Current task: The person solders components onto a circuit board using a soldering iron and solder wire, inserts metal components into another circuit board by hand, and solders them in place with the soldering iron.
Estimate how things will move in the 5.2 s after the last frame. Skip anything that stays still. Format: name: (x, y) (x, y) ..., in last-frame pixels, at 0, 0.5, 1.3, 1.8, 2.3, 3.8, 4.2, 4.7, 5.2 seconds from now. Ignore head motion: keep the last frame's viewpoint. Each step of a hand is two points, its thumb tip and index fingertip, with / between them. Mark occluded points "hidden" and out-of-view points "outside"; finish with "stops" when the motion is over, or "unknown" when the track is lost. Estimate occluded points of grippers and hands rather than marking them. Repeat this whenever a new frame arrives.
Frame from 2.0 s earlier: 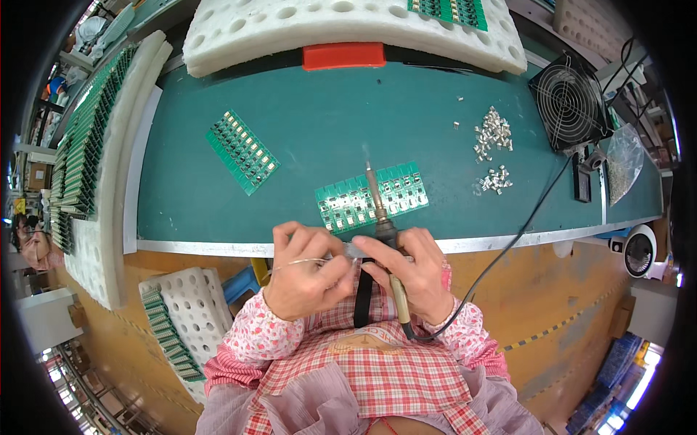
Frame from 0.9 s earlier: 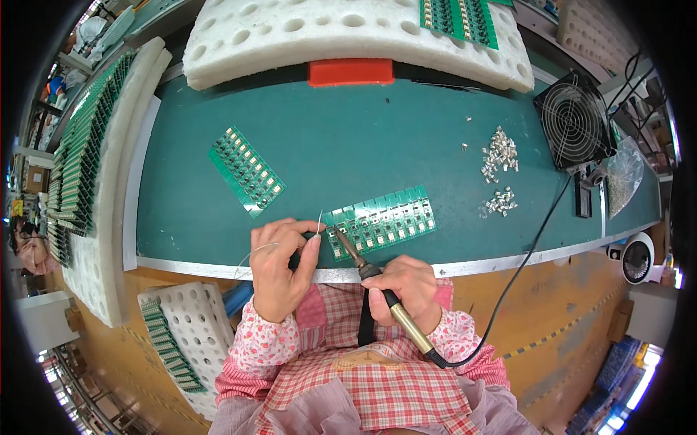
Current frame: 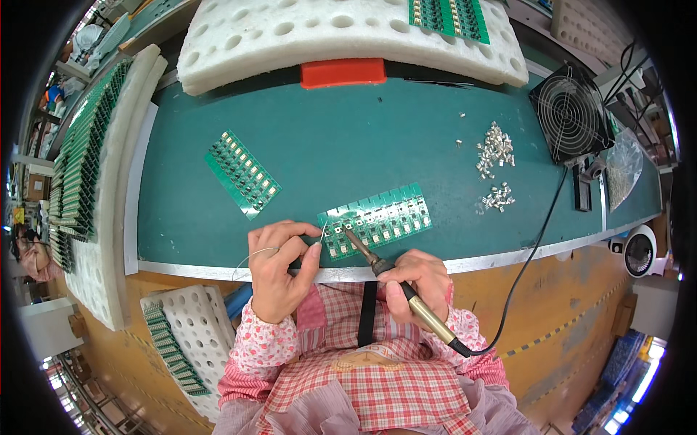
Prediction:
soldering iron: (395, 278) (388, 276) (403, 276) (435, 257) (521, 263) (477, 215) (475, 222) (496, 173) (484, 171)
green circuit board panel: (375, 221) (375, 221) (375, 221) (375, 221) (374, 217) (395, 190) (385, 180) (399, 190) (404, 202)
solder wire: (319, 240) (325, 247) (312, 237) (329, 284) (348, 189) hidden hidden (407, 120) (406, 132)
left hand: (315, 247)/(304, 258) (320, 253)/(307, 260) (310, 243)/(300, 253) (379, 281)/(369, 286) (369, 236)/(357, 211) (408, 183)/(409, 153) (398, 151)/(393, 143) (420, 171)/(419, 157) (424, 183)/(420, 164)
right hand: (384, 281)/(388, 278) (377, 279)/(381, 277) (394, 280)/(396, 276) (410, 276)/(415, 261) (496, 267)/(512, 259) (465, 225)/(466, 213) (467, 237)/(464, 220) (457, 181)/(482, 169) (444, 176)/(477, 163)

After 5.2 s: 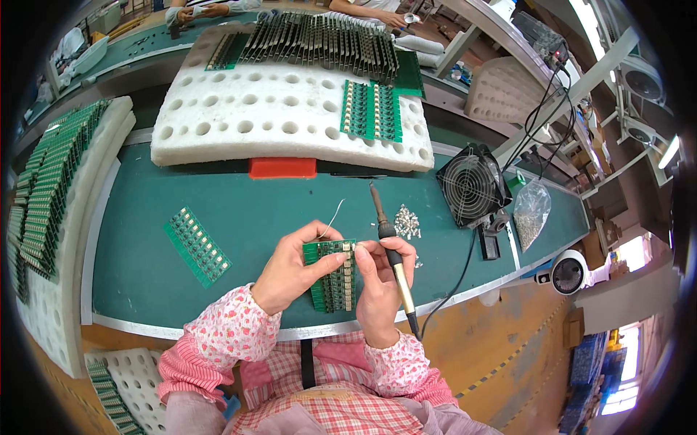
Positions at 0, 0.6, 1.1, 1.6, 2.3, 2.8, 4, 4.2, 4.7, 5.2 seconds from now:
soldering iron: (391, 246) (398, 257) (399, 263) (400, 278) (394, 239) (383, 236) (392, 252) (393, 255) (410, 245) (404, 255)
green circuit board panel: (331, 274) (333, 273) (334, 271) (335, 272) (315, 257) (316, 259) (324, 262) (325, 264) (316, 254) (324, 260)
solder wire: (331, 221) (334, 218) (338, 219) (346, 227) (323, 208) (325, 210) (331, 216) (333, 217) (323, 204) (331, 211)
left hand: (345, 258)/(342, 244) (355, 262)/(342, 249) (356, 265)/(342, 257) (356, 274)/(340, 262) (332, 235)/(330, 230) (329, 236)/(331, 232) (344, 252)/(340, 241) (345, 254)/(341, 243) (333, 244)/(331, 231) (340, 250)/(338, 236)
right hand: (360, 253)/(385, 240) (365, 263)/(390, 254) (365, 267)/(390, 260) (361, 278)/(390, 276) (385, 238)/(388, 231) (378, 238)/(378, 230) (352, 252)/(379, 245) (355, 256)/(381, 251) (396, 249)/(403, 239) (369, 255)/(389, 242)

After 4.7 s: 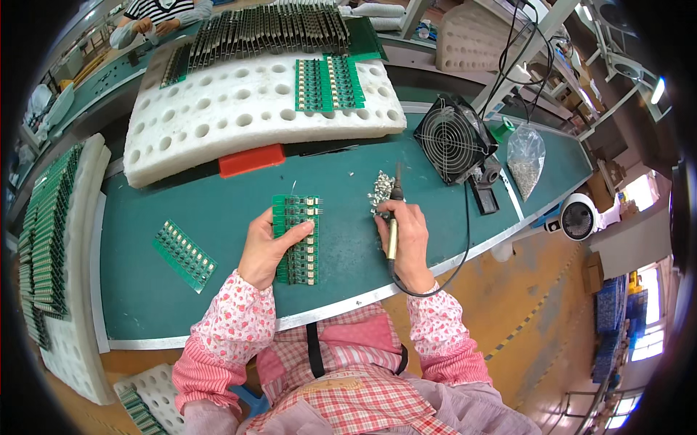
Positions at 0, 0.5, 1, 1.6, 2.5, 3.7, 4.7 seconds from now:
soldering iron: (395, 213) (386, 224) (370, 228) (370, 234) (399, 220) (392, 234) (386, 229)
left hand: (310, 226)/(307, 213) (317, 231)/(314, 217) (322, 235)/(317, 220) (324, 240)/(316, 224) (320, 232)/(310, 214) stops
right hand: (382, 219)/(386, 208) (349, 231)/(368, 214) (332, 234)/(355, 216) (335, 241)/(354, 227) (380, 222)/(384, 217) (363, 233)/(376, 223) (353, 233)/(368, 223)

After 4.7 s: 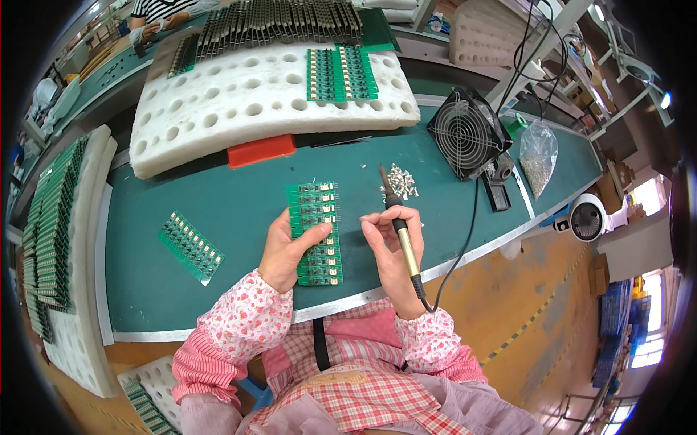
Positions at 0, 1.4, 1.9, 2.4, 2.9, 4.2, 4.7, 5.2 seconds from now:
soldering iron: (399, 223) (381, 228) (416, 206) (393, 213) (407, 216) (391, 229) (391, 237) (431, 224)
green circuit board panel: (316, 234) (317, 232) (314, 230) (310, 225) (316, 221) (327, 228) (325, 229) (314, 220)
left hand: (328, 224)/(323, 207) (337, 234)/(325, 211) (329, 227)/(320, 203) (318, 216)/(315, 205) (333, 228)/(325, 206) (344, 247)/(338, 219) (343, 248)/(339, 226) (333, 232)/(327, 216)
right hand: (365, 227)/(380, 216) (346, 237)/(363, 221) (401, 211)/(408, 198) (385, 218)/(384, 207) (374, 223)/(387, 207) (352, 243)/(372, 215) (354, 246)/(373, 227) (410, 224)/(420, 212)

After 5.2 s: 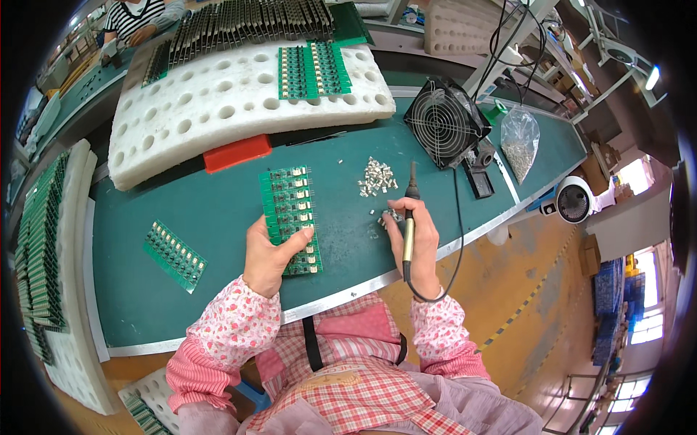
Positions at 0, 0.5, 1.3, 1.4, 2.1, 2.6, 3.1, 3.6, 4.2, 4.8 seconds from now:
soldering iron: (411, 215) (382, 213) (377, 222) (377, 222) (375, 225) (374, 226) (375, 234) (416, 228) (382, 211) (363, 229)
green circuit board panel: (291, 220) (299, 219) (307, 220) (307, 220) (310, 219) (305, 218) (310, 221) (287, 213) (286, 217) (292, 214)
left hand: (310, 230)/(304, 214) (315, 236)/(306, 209) (328, 246)/(319, 216) (328, 246)/(320, 215) (329, 248)/(321, 216) (321, 244)/(316, 218) (329, 250)/(323, 228) (309, 231)/(301, 215) (301, 235)/(294, 218) (313, 231)/(303, 209)
right hand: (389, 217)/(398, 204) (371, 218)/(372, 211) (342, 238)/(358, 213) (342, 239)/(358, 212) (338, 241)/(359, 216) (337, 240)/(356, 215) (337, 247)/(357, 225) (401, 231)/(407, 221) (373, 216)/(374, 208) (328, 242)/(350, 220)

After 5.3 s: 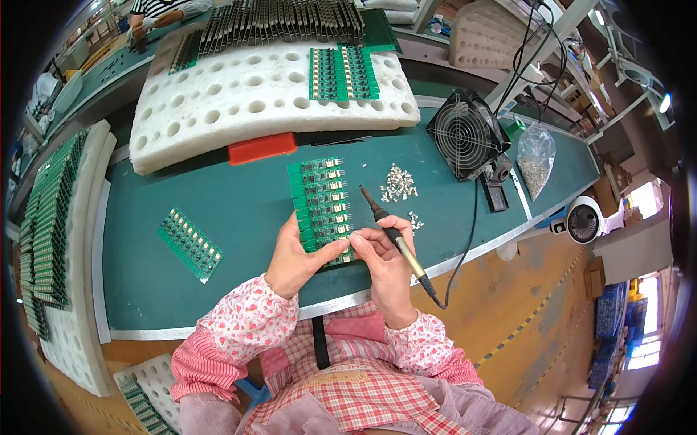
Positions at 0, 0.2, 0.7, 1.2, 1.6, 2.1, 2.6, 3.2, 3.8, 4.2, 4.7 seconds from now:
soldering iron: (392, 233) (390, 229) (390, 237) (384, 240) (382, 251) (404, 235) (402, 220) (401, 228) (399, 223) (388, 224) (378, 229)
green circuit board panel: (321, 212) (321, 210) (325, 214) (318, 210) (317, 216) (304, 205) (304, 211) (318, 202) (311, 196) (313, 199) (306, 202)
left hand: (346, 244)/(331, 207) (345, 242)/(332, 207) (349, 244)/(338, 214) (344, 246)/(341, 226) (342, 252)/(340, 234) (322, 230)/(315, 210) (322, 232)/(318, 208) (340, 229)/(333, 198) (339, 235)/(329, 203) (342, 239)/(331, 208) (340, 242)/(330, 218)
right hand: (357, 239)/(378, 222) (356, 238)/(378, 221) (355, 241)/(374, 227) (353, 247)/(368, 234) (350, 253)/(365, 246) (377, 239)/(390, 226) (395, 227)/(394, 219) (394, 234)/(390, 227) (368, 234)/(384, 218) (356, 235)/(373, 216) (346, 239)/(361, 225)

